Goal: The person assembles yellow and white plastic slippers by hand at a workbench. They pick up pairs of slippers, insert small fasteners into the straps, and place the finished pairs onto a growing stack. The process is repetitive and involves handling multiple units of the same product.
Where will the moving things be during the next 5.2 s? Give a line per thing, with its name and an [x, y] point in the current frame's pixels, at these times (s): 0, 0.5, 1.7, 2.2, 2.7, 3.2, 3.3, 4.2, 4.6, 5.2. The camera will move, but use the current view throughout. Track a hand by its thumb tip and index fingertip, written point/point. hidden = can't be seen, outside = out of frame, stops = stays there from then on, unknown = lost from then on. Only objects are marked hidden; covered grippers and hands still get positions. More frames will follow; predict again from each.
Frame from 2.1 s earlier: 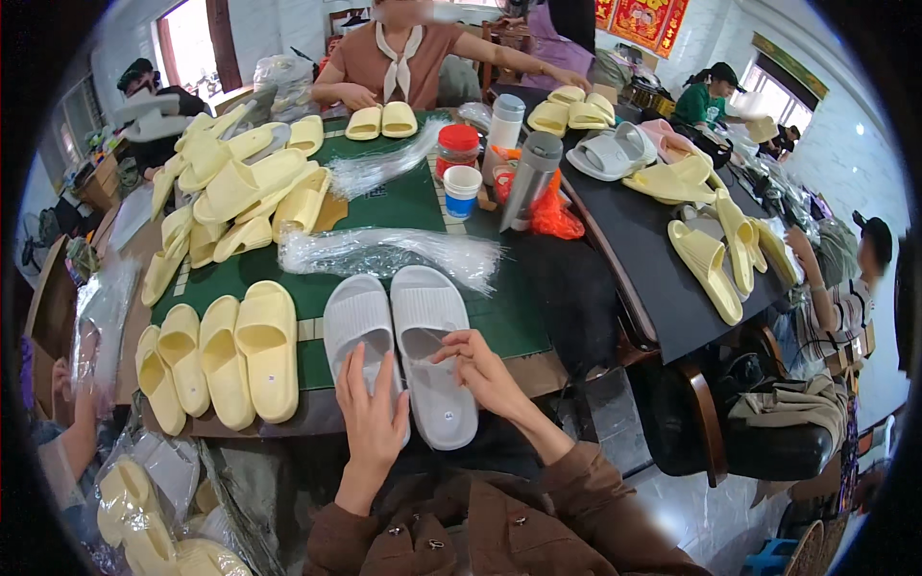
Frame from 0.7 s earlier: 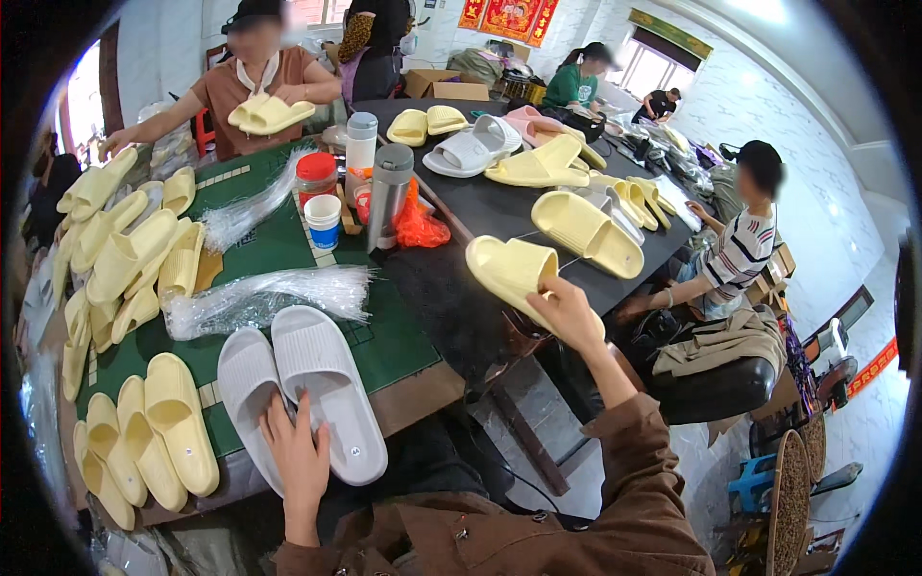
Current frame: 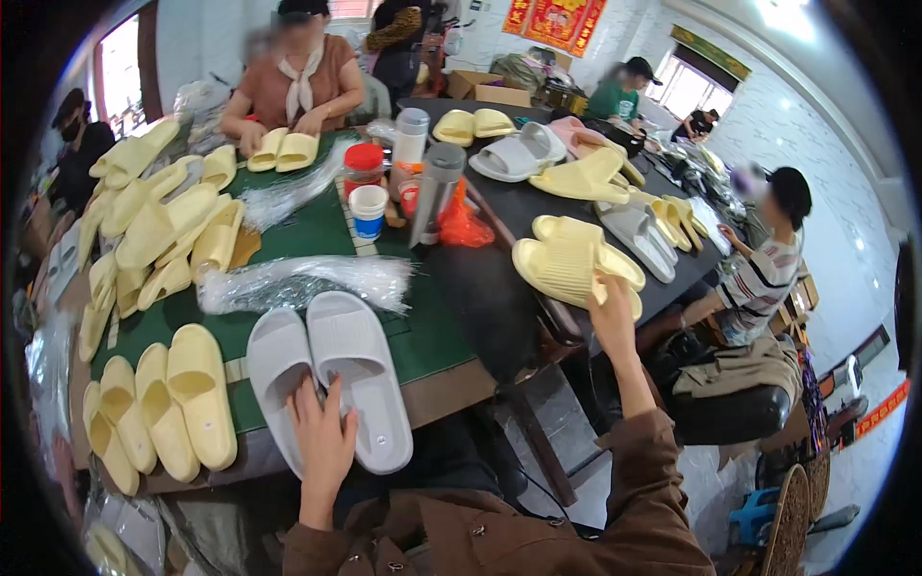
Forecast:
light grey slipper: [282, 382] [288, 387] [297, 401] stops
thin clear plastic fastener: hidden hidden [331, 397] [324, 421] [342, 410] [336, 403] [338, 401] [339, 395] [342, 394] hidden
left hand: [350, 415]/[334, 381] [356, 414]/[338, 383] [290, 424]/[304, 416] [232, 432]/[237, 416] [332, 424]/[340, 415] [334, 421]/[333, 410] [329, 425]/[329, 414] [328, 425]/[315, 405] [334, 412]/[305, 383] [344, 392]/[309, 360]
right hand: [597, 293]/[599, 276] [443, 292]/[413, 292] [359, 362]/[337, 352] [404, 388]/[380, 375] [355, 417]/[347, 405] [340, 395]/[343, 392] [346, 387]/[351, 385] [382, 397]/[375, 370] [379, 398]/[369, 394] [350, 368]/[355, 359]

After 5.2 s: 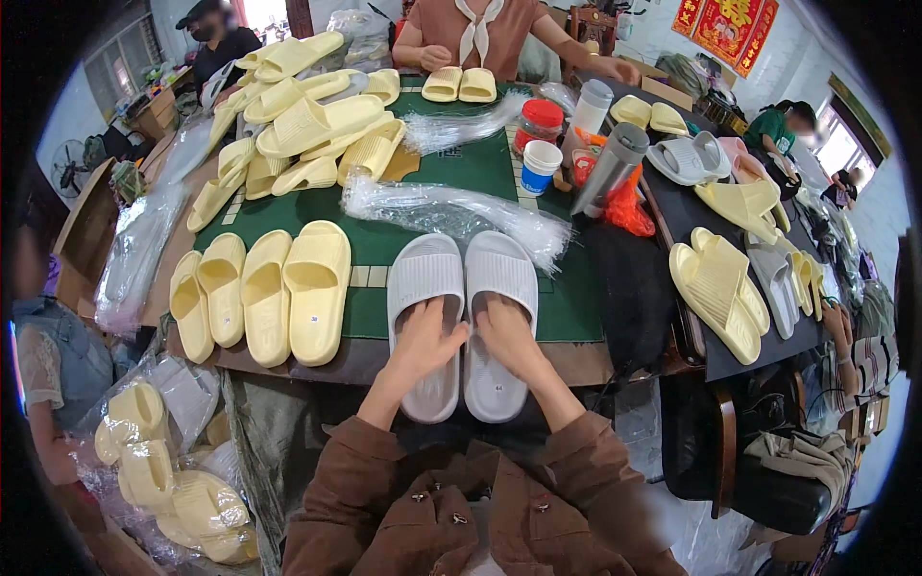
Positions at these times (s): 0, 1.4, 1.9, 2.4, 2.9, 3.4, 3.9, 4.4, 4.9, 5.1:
left hand: [469, 330]/[443, 289] [481, 314]/[458, 306] [482, 316]/[462, 315] [476, 321]/[459, 305] [463, 241]/[467, 236] [450, 236]/[461, 232] [457, 244]/[464, 242] [460, 249]/[463, 242] [464, 250]/[467, 246] [455, 244]/[460, 238]
right hand: [481, 310]/[486, 303] [492, 229]/[493, 216] [456, 228]/[456, 229] [463, 234]/[464, 235] [473, 234]/[472, 231] [478, 215]/[467, 202] [480, 235]/[475, 230] [472, 240]/[465, 232] [484, 230]/[477, 217] [501, 223]/[492, 214]

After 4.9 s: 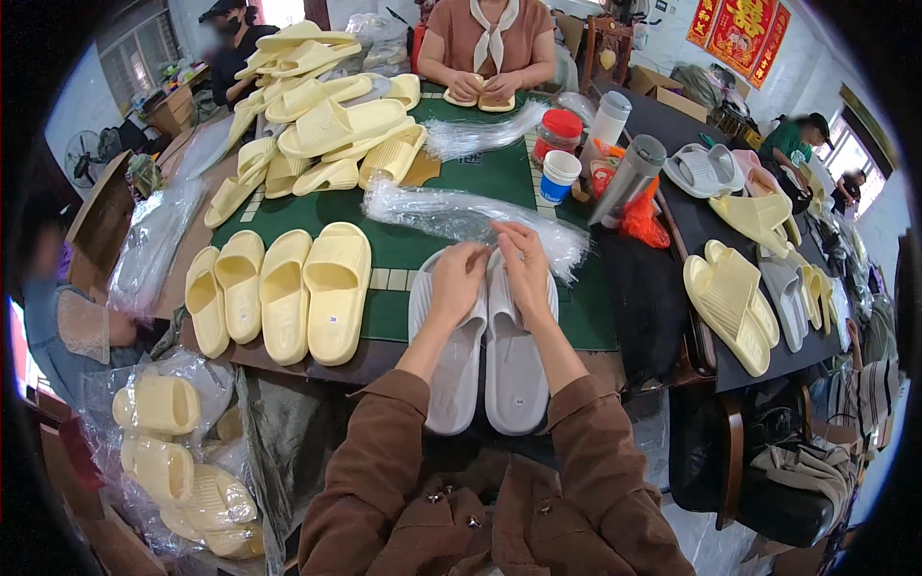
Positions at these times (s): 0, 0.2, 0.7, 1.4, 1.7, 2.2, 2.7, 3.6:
left hand: [484, 257]/[486, 253] [475, 251]/[480, 245] [452, 254]/[457, 223] [461, 254]/[473, 243] [468, 252]/[477, 244] [469, 246]/[478, 236] [485, 351]/[489, 318] [509, 360]/[503, 325]
right hand: [503, 238]/[497, 225] [520, 231]/[512, 223] [560, 225]/[543, 224] [803, 327]/[803, 316] [747, 302]/[758, 293] [743, 295]/[748, 291] stops

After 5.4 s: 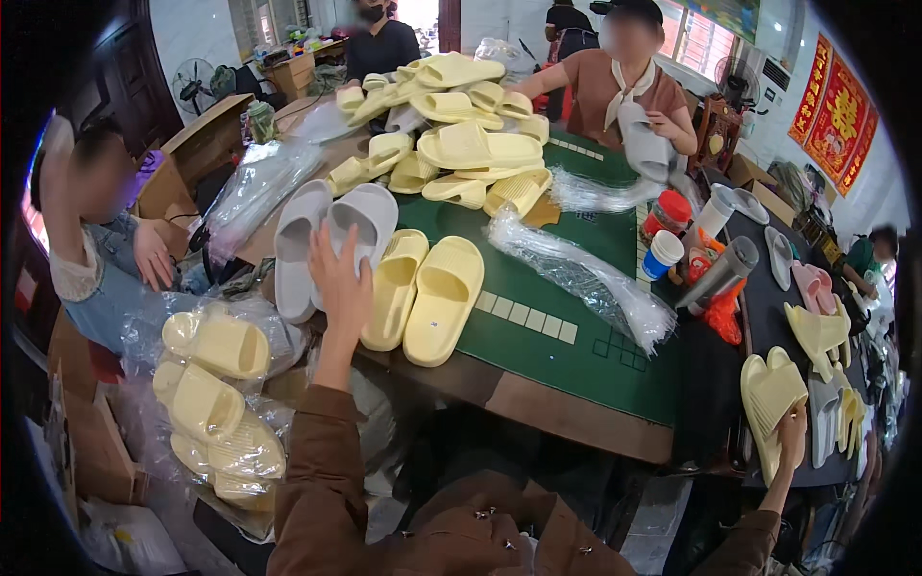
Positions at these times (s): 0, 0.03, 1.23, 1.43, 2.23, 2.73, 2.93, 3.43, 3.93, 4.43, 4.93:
yellow slipper: [766, 413] [767, 415] [547, 386] [544, 382] [553, 378] stops
yellow slipper with size sticker: [789, 393] [790, 395] [609, 390] [604, 393] [615, 390] stops
thin clear plastic fastener: hidden hidden hidden [573, 387] [605, 423] [614, 441] [615, 444] [602, 434] [575, 456] [548, 475] [554, 496]
left hand: [363, 260]/[356, 225] [370, 261]/[364, 225] [549, 394]/[546, 349] [545, 381]/[543, 336] [587, 430]/[606, 399] [578, 446]/[602, 429] [584, 458]/[610, 450] [560, 425]/[582, 420] [486, 374]/[489, 353] [525, 408]/[535, 390] [539, 418]/[553, 405]
right hand: [787, 408]/[790, 409] [787, 407]/[789, 409] [582, 394]/[584, 381] [584, 394]/[587, 375] [654, 401]/[619, 397] [662, 412]/[645, 414] [649, 413]/[634, 415] [649, 420]/[638, 416] [657, 429]/[651, 426] [638, 425]/[633, 410] [613, 432]/[613, 413]

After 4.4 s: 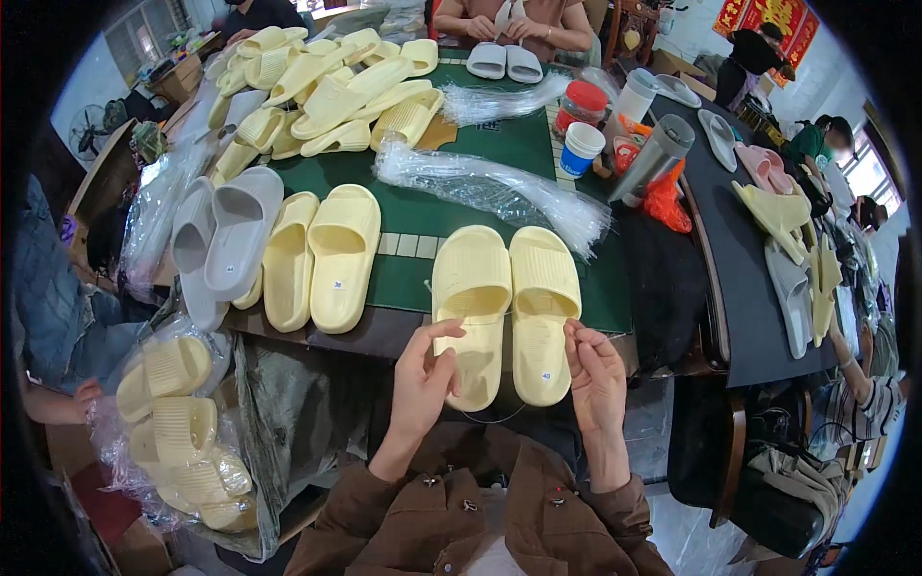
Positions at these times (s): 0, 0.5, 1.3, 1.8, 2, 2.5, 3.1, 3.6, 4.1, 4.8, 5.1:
thin clear plastic fastener: [497, 420] [513, 439] hidden hidden hidden hidden hidden hidden hidden hidden hidden
left hand: [451, 353]/[456, 329] [471, 359]/[484, 339] [520, 348]/[489, 287] [523, 326]/[502, 297] [524, 323]/[500, 299] [531, 319]/[505, 298] [532, 312]/[503, 298] [534, 312]/[505, 297] [535, 312]/[506, 301] [536, 312]/[507, 309] [534, 311]/[506, 309]
right hand: [586, 342]/[576, 326] [560, 355]/[556, 333] [521, 304]/[524, 297] [519, 291]/[519, 289] [520, 295]/[520, 296] [529, 328]/[534, 296] [584, 257]/[586, 263] [560, 249]/[578, 252] [561, 249]/[581, 253] [549, 215]/[556, 217] [504, 216]/[506, 221]

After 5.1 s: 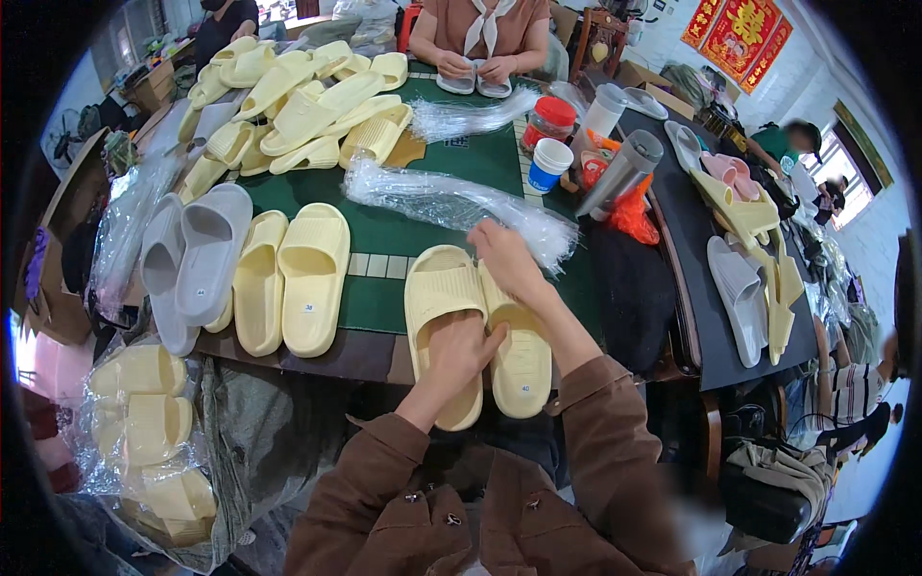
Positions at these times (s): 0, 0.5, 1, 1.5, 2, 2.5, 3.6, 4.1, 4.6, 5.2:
thin clear plastic fastener: hidden hidden [490, 235] [485, 249] [475, 249] [470, 247] [482, 250] [474, 247] stops
left hand: [505, 328]/[476, 326] [499, 337]/[474, 323] [481, 248]/[480, 241] [482, 255]/[480, 254] [471, 250]/[472, 252] [468, 253]/[468, 254] [468, 256]/[473, 253] [469, 253]/[468, 243] [470, 254]/[470, 250] [463, 249]/[462, 248]
right hand: [472, 234]/[475, 240] [488, 233]/[482, 242] [500, 226]/[490, 234] [495, 238]/[483, 244] [487, 247]/[479, 238] [478, 251]/[472, 244] [506, 232]/[497, 230] [483, 247]/[479, 243] stops

